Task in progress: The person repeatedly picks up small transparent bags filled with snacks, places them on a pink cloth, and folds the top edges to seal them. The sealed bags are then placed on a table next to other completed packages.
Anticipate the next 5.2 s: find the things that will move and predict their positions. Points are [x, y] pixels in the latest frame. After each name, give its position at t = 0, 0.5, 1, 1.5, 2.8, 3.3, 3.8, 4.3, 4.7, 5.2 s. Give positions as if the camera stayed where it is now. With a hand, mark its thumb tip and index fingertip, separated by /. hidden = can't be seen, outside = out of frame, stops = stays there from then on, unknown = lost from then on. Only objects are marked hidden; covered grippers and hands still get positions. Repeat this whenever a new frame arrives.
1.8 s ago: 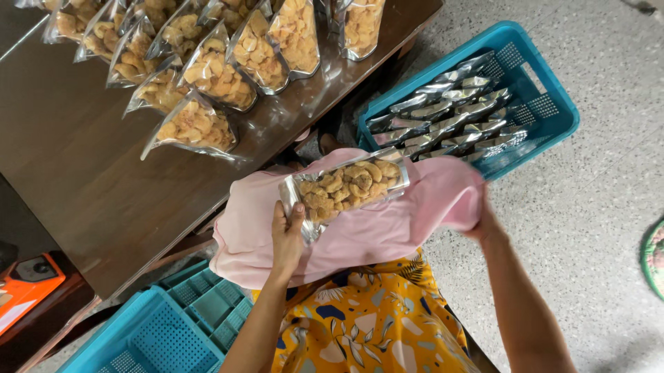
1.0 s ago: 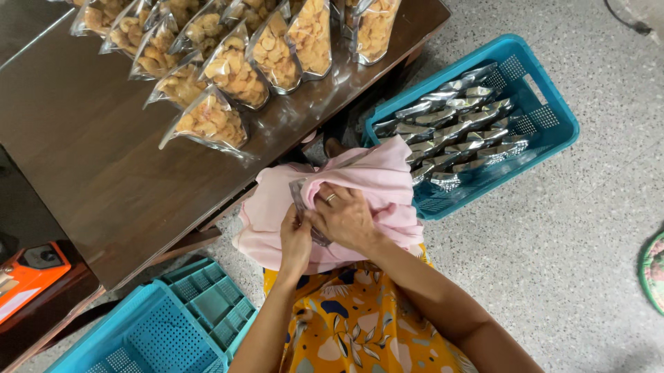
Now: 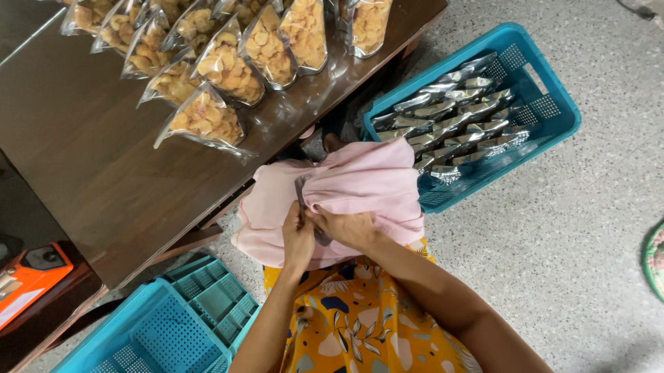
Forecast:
pink cloth: [337, 199] [345, 222] [349, 205] [327, 198] [335, 196] [366, 209] [324, 207] stops
clear foil-backed snack bag: [316, 205] [352, 182] [354, 205] [342, 212] [327, 220] [330, 209] [349, 221] [346, 214] stops
left hand: [311, 211]/[314, 209] [310, 197]/[311, 198] [330, 234]/[327, 234] [316, 230]/[318, 237] [319, 226]/[317, 227] [320, 210]/[318, 216] [365, 173]/[379, 162] [360, 167]/[362, 162] [356, 163]/[356, 160] [356, 163]/[355, 161]
right hand: [318, 213]/[322, 203] [439, 161]/[431, 158] [444, 233]/[429, 209] [385, 169]/[382, 166] [344, 206]/[347, 200] [470, 171]/[461, 159] [411, 213]/[406, 204] [375, 173]/[377, 169] [398, 205]/[397, 203] [384, 192]/[388, 194]

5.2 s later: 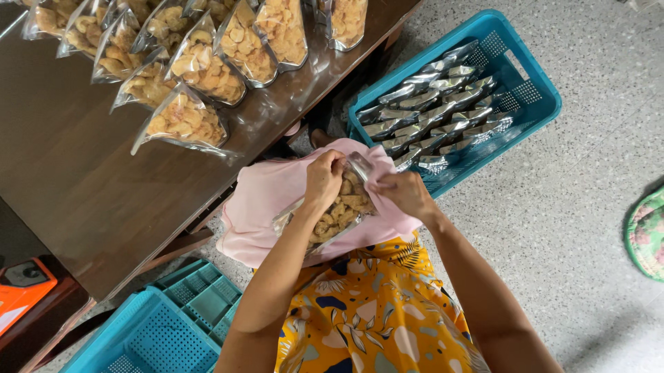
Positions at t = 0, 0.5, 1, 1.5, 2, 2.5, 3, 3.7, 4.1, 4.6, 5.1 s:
pink cloth: [311, 202] [350, 197] [323, 199] [316, 200] [312, 200] [313, 200] [314, 200] [315, 202] [313, 200] stops
left hand: [343, 159]/[343, 157] [372, 159]/[350, 150] [371, 160]/[356, 154] [369, 159]/[354, 155] [370, 160]/[356, 157] [376, 159]/[353, 156] [369, 161]/[355, 152] [384, 165]/[357, 153] [379, 167]/[359, 151] [374, 169]/[358, 148] [346, 162]/[348, 153]
right hand: [374, 186]/[378, 188] [490, 180]/[487, 186] [412, 187]/[418, 173] [404, 181]/[400, 173] [380, 178]/[390, 161] [377, 172]/[388, 156] [376, 177]/[387, 156] [381, 189]/[396, 168] [380, 186]/[397, 162] [377, 176]/[386, 162] [366, 172]/[375, 164]

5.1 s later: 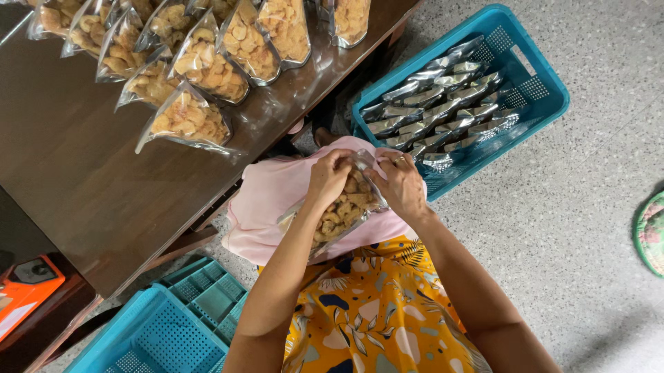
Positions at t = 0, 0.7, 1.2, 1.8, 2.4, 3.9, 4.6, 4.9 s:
pink cloth: [313, 199] [313, 200] [318, 201] [318, 200] [316, 199] [334, 205] [325, 213] [325, 213]
clear foil-backed snack bag: [338, 207] [344, 208] [343, 207] [342, 207] [337, 206] [236, 90] stops
clear foil-backed snack bag: [437, 161] [437, 161] [437, 161] [437, 161] [437, 161] [437, 161] [434, 174] [455, 152]
left hand: [350, 161]/[352, 153] [358, 157]/[357, 155] [362, 155]/[361, 155] [359, 153]/[357, 153] [363, 166]/[360, 158] [305, 143]/[304, 143] [389, 157]/[387, 161] [394, 153]/[390, 150]
right hand: [370, 172]/[379, 164] [366, 167]/[365, 163] [385, 190]/[384, 182] [387, 194]/[386, 185] [417, 189]/[430, 195] [436, 154]/[437, 148] [446, 168]/[442, 164] [462, 151]/[464, 152]

